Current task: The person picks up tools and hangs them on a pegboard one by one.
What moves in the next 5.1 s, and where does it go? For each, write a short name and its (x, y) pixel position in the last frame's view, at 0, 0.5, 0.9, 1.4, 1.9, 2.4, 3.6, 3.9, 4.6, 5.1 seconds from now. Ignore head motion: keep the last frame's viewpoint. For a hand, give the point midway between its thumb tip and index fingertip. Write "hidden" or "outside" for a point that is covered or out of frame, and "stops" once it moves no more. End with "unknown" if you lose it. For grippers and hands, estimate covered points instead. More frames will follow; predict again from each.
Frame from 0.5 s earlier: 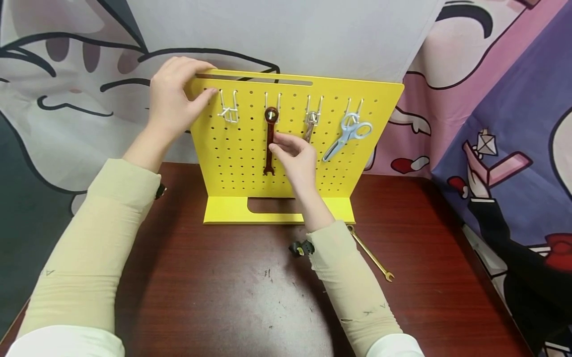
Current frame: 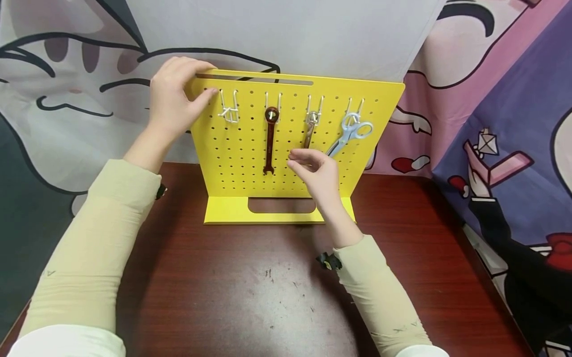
gold combination wrench: (367, 249) (367, 249) (367, 249) (367, 249) (367, 249) (366, 249) (367, 250) (367, 251) (359, 243) (338, 229)
right hand: (289, 156) (320, 184) (342, 205) (358, 227) (363, 239) (362, 242) (362, 244) (363, 245) (355, 238) (335, 223)

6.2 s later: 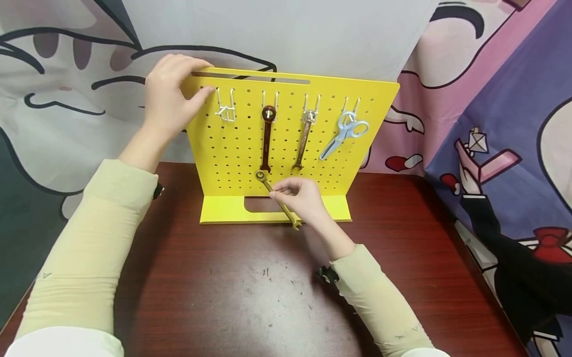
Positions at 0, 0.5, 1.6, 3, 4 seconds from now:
gold combination wrench: (279, 200) (256, 183) (230, 150) (227, 139) (227, 138)
right hand: (271, 193) (247, 174) (223, 137) (227, 136) (240, 154)

